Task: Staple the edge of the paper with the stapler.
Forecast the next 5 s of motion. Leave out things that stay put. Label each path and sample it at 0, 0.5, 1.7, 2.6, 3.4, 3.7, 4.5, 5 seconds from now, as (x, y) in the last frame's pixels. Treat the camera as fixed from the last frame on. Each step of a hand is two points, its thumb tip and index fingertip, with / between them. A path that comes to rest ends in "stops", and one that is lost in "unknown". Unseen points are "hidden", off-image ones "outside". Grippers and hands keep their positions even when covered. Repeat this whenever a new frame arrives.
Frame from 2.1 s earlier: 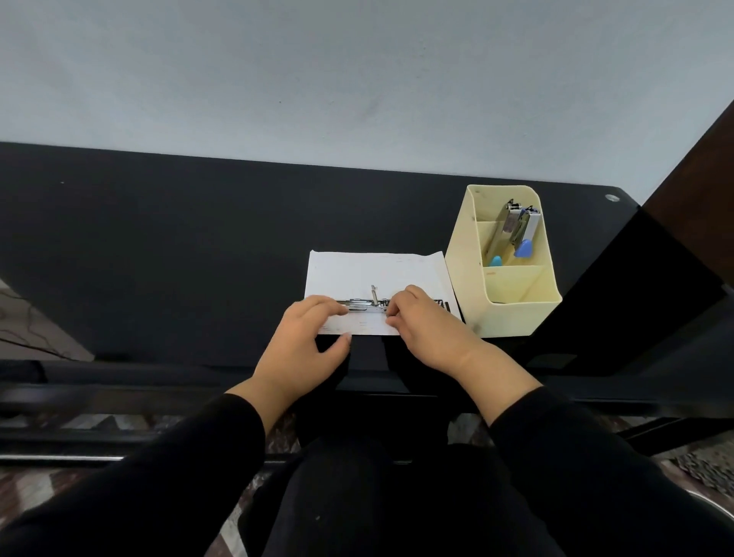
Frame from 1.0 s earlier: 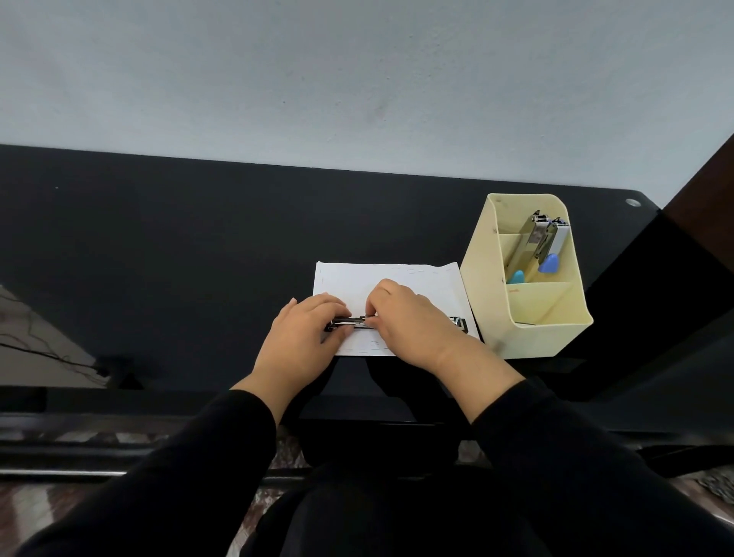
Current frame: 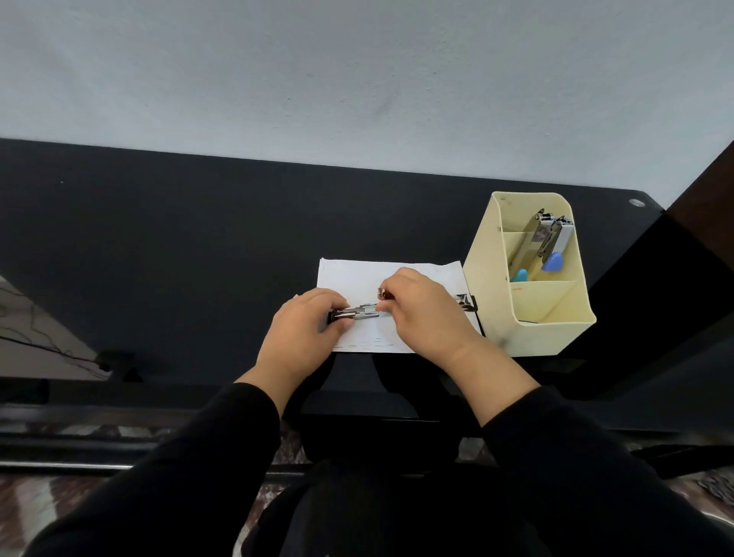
black and silver stapler: (369, 310) (366, 307) (374, 319) (363, 320) (388, 314) (379, 311) (358, 304) (404, 308)
white paper: (390, 294) (390, 294) (390, 294) (390, 294) (390, 294) (390, 294) (390, 294) (393, 311)
left hand: (347, 314)/(348, 303) (346, 313)/(348, 293) (348, 318)/(346, 301) (348, 319)/(346, 303) (344, 308)/(338, 303) (344, 307)/(334, 304) (353, 309)/(336, 287) (350, 314)/(338, 279)
right hand: (380, 296)/(379, 295) (371, 289)/(367, 285) (390, 311)/(384, 314) (365, 311)/(366, 313) (425, 306)/(422, 287) (383, 300)/(386, 279) (364, 318)/(368, 313) (412, 326)/(421, 319)

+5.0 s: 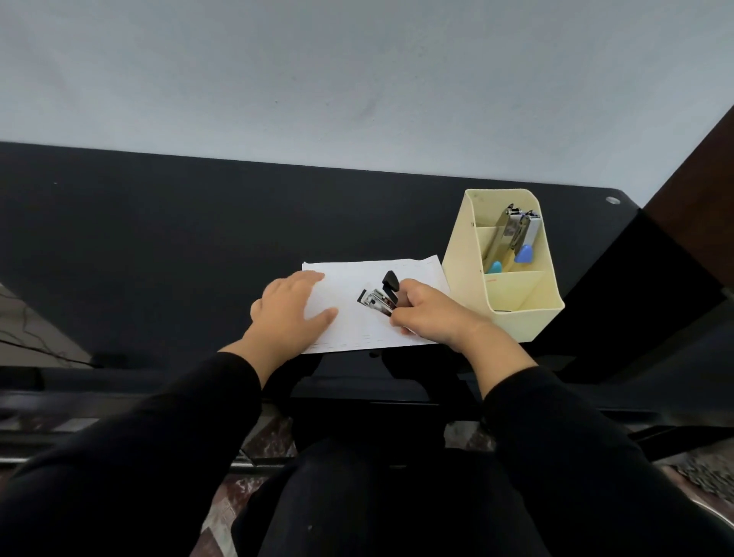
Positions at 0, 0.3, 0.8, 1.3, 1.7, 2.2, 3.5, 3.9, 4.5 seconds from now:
black and silver stapler: (383, 299) (398, 292) (410, 290) (421, 303) (412, 329) (403, 332) (395, 327) stops
white paper: (372, 301) (369, 299) (374, 302) (370, 282) (356, 225) (361, 227) (374, 242) (378, 247) (372, 246)
left hand: (333, 305)/(321, 273) (334, 319)/(293, 298) (347, 280)/(347, 283) (359, 325)/(352, 311) (342, 277)/(328, 267) (353, 282)/(338, 270) (365, 300)/(354, 290) (366, 302)/(356, 296) (370, 303)/(364, 293)
right hand: (391, 316)/(399, 309) (390, 295)/(407, 303) (401, 291)/(409, 301) (430, 257)/(407, 285) (422, 290)/(395, 313) (396, 304)/(393, 308) (392, 310)/(380, 313) (391, 310)/(374, 316) (378, 304)/(385, 318)

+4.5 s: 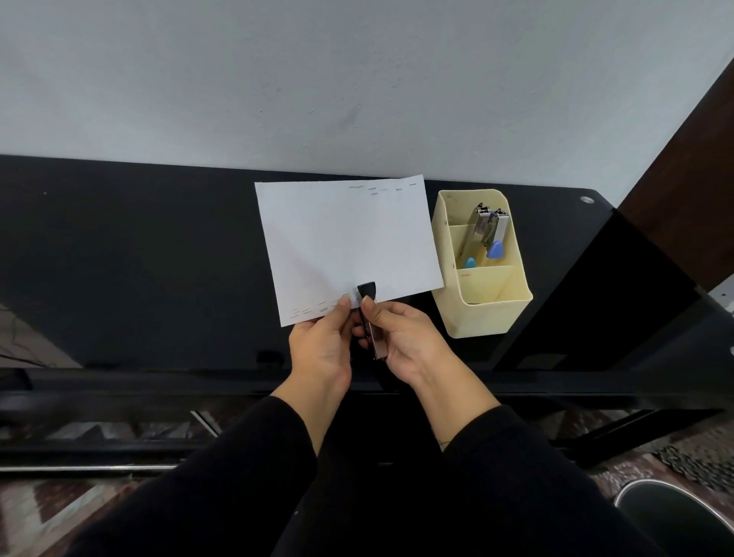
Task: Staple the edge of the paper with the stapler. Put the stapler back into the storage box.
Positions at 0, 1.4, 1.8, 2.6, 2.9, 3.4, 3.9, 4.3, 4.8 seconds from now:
black and silver stapler: (370, 320) (372, 325) (371, 327) (371, 328) (370, 329) (373, 332) (378, 332) (410, 329) (484, 234)
white paper: (349, 245) (327, 276) (323, 270) (323, 270) (323, 271) (326, 268) (339, 280) (347, 293) (359, 303)
left hand: (349, 299)/(344, 290) (345, 291)/(346, 291) (345, 284)/(348, 287) (345, 287)/(347, 290) (344, 287)/(345, 289) (351, 290)/(349, 292) (339, 294)/(335, 290) (340, 318)/(330, 313) (367, 314)/(336, 329)
right hand: (356, 300)/(364, 313) (358, 300)/(357, 318) (364, 305)/(357, 320) (360, 308)/(354, 320) (357, 310)/(355, 321) (354, 310)/(358, 319) (357, 316)/(362, 322) (410, 339)/(420, 317) (475, 247)/(488, 211)

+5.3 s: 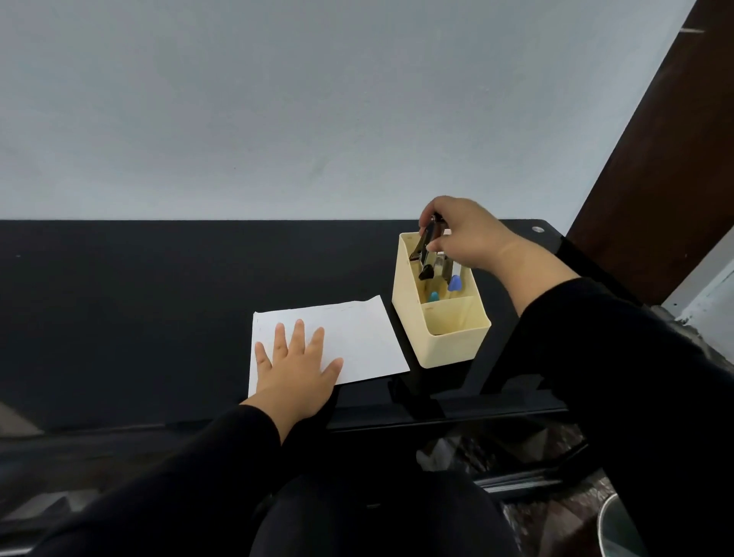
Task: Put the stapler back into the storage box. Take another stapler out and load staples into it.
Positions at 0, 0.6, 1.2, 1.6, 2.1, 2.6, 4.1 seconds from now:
black and silver stapler: (429, 245) (424, 270) (428, 272) stops
turquoise and silver stapler: (437, 278) (437, 278) (437, 278) (437, 278) (444, 268) (449, 253) (305, 359)
left hand: (336, 353)/(317, 321) (342, 363)/(330, 330) (343, 362)/(331, 329) (347, 361)/(335, 328) (346, 361)/(335, 331) (346, 361)/(335, 331) (318, 338)/(319, 335)
right hand: (428, 247)/(417, 227) (420, 272)/(409, 261) (429, 268)/(417, 254) (438, 264)/(428, 231) (438, 269)/(435, 246) (444, 251)/(444, 233) (319, 306)/(320, 327)

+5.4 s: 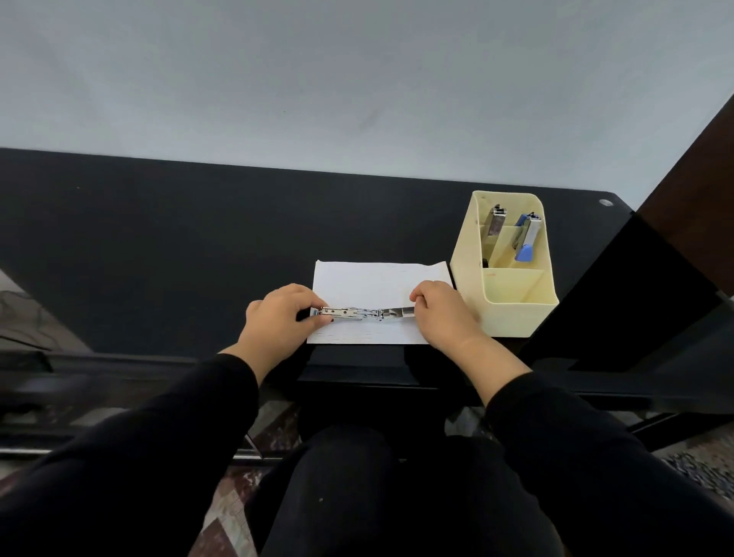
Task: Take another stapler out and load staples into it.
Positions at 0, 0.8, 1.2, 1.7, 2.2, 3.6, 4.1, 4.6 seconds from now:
turquoise and silver stapler: (370, 314) (407, 314) (403, 319) (414, 323) (409, 321) (371, 319) stops
left hand: (328, 311)/(328, 306) (327, 316)/(325, 304) (315, 318)/(327, 308) (324, 316)/(325, 310) (326, 316)/(326, 311) (326, 316)/(326, 313) (331, 318)/(327, 309) (332, 317)/(329, 310)
right hand: (423, 295)/(411, 295) (323, 309)/(331, 312) (327, 304)/(336, 309) (334, 313)/(346, 319) (342, 309)/(350, 317) (375, 302)/(378, 306) (365, 327)/(316, 305) (362, 327)/(327, 311)

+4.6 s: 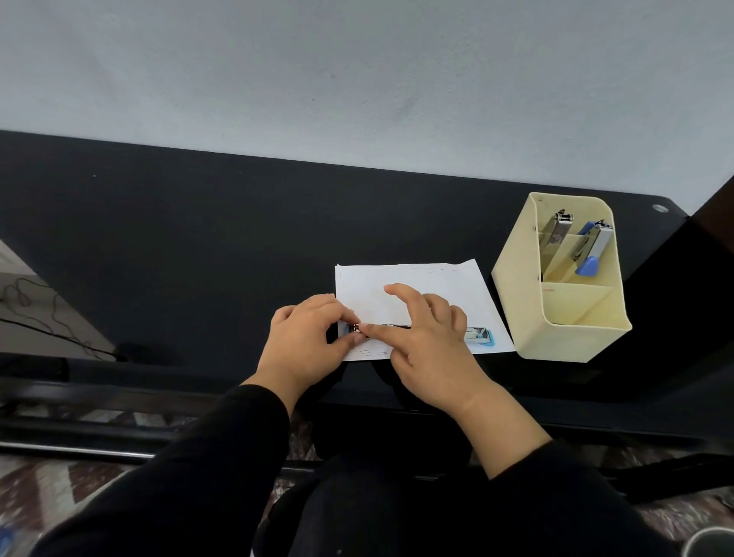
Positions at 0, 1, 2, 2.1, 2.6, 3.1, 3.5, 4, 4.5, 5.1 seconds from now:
turquoise and silver stapler: (404, 330) (405, 332) (406, 333) (405, 333) (380, 331) (380, 332) (383, 332) stops
right hand: (397, 342)/(359, 322) (401, 338)/(367, 323) (397, 338)/(357, 324) (400, 336)/(360, 324) (369, 315)/(360, 320) (370, 321)/(364, 330) (372, 319)/(364, 326) (368, 321)/(361, 330) (389, 325)/(381, 332) (401, 320)/(386, 331)

